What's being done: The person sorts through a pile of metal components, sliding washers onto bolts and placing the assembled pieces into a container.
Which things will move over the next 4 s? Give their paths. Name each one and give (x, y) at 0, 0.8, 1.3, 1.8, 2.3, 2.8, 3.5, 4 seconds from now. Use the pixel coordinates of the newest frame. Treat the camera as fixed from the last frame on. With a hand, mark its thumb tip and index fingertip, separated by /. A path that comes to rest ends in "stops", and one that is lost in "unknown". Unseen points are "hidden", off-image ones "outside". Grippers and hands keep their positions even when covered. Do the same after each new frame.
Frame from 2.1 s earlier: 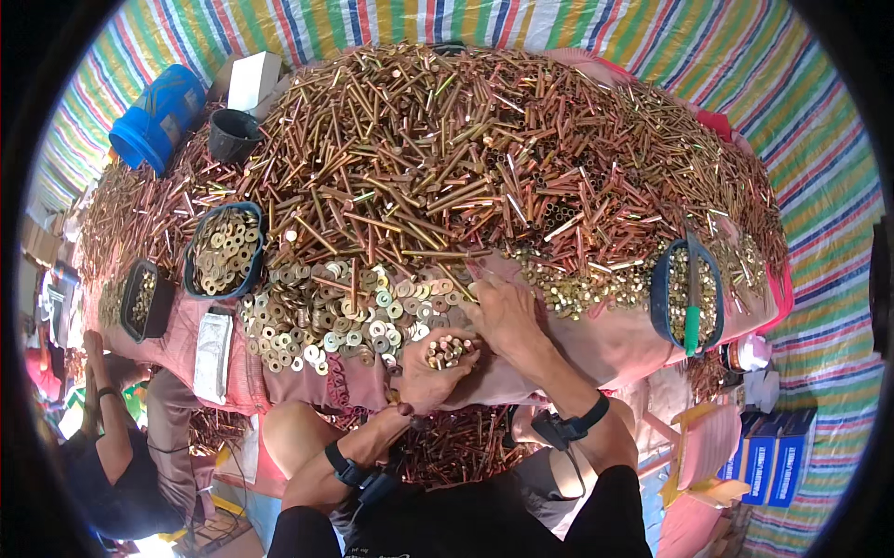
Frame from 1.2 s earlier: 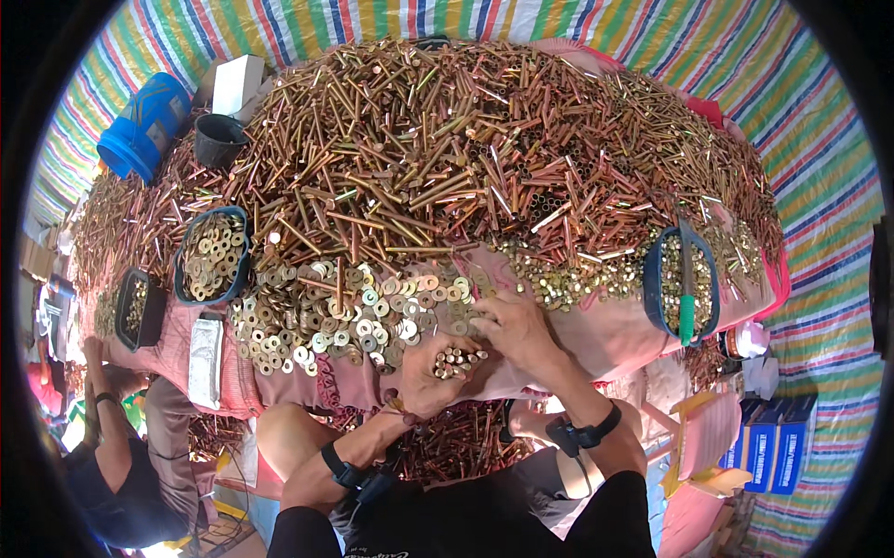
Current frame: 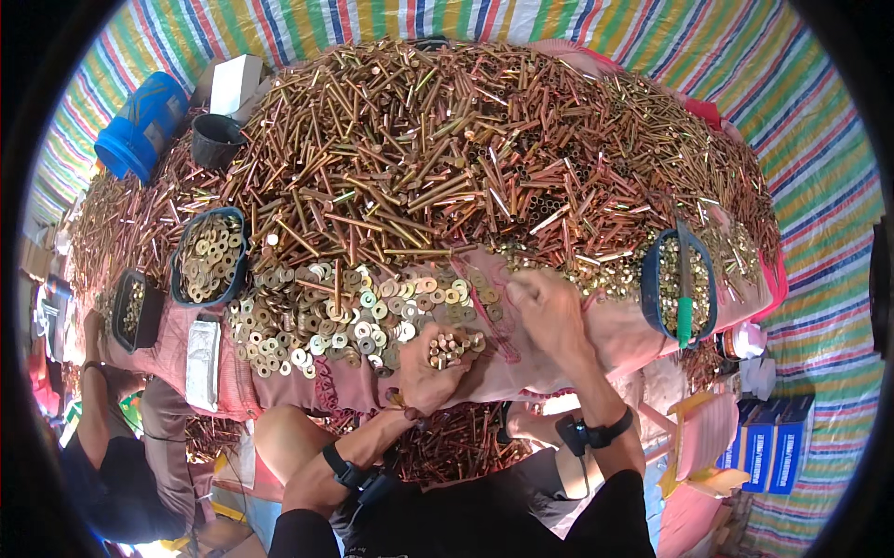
single copper-colored bolt: hidden (515, 295) (499, 333) (495, 326) hidden hidden hidden hidden
right hand: (510, 293)/(512, 282) (531, 276)/(531, 267) (499, 352)/(495, 319) (491, 335)/(499, 284) (482, 351)/(474, 325) (524, 297)/(526, 286) (518, 300)/(519, 285) (509, 314)/(509, 295)

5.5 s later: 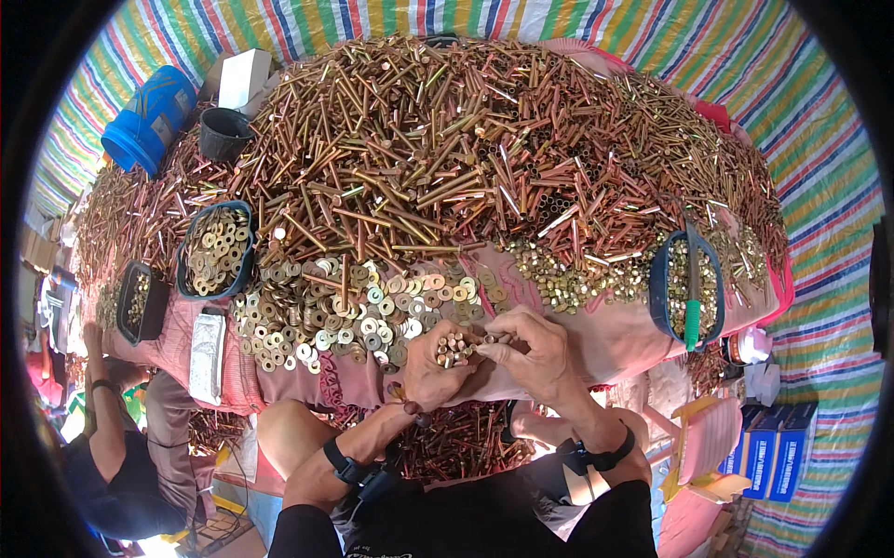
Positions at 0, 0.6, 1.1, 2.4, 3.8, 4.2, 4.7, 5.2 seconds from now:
right hand: (486, 351)/(492, 331) (482, 350)/(489, 334) (480, 367)/(494, 343) (479, 377)/(498, 353) (499, 360)/(499, 354) (504, 319)/(507, 305) (506, 318)/(508, 305) (517, 309)/(519, 308)

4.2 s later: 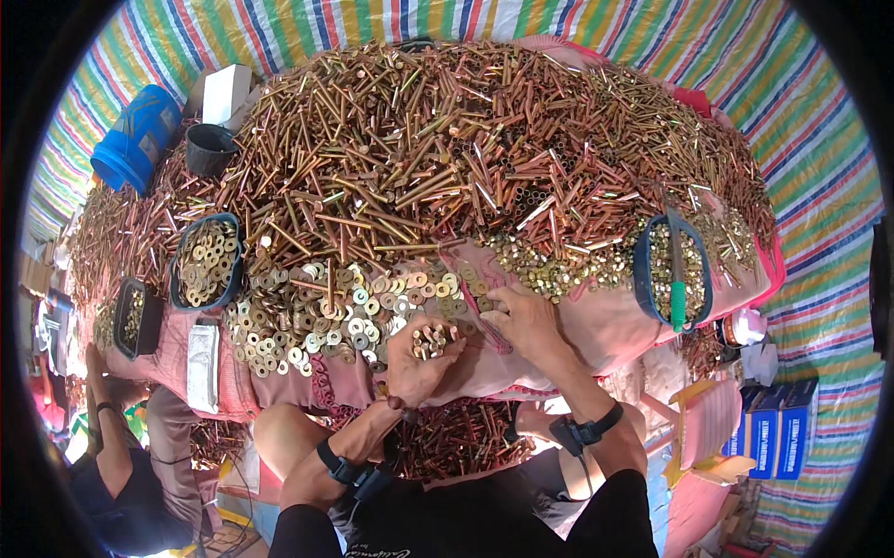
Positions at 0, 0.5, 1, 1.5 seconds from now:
right hand: (490, 313)/(492, 299) (491, 312)/(493, 299) (501, 302)/(504, 301) (470, 329)/(473, 323)

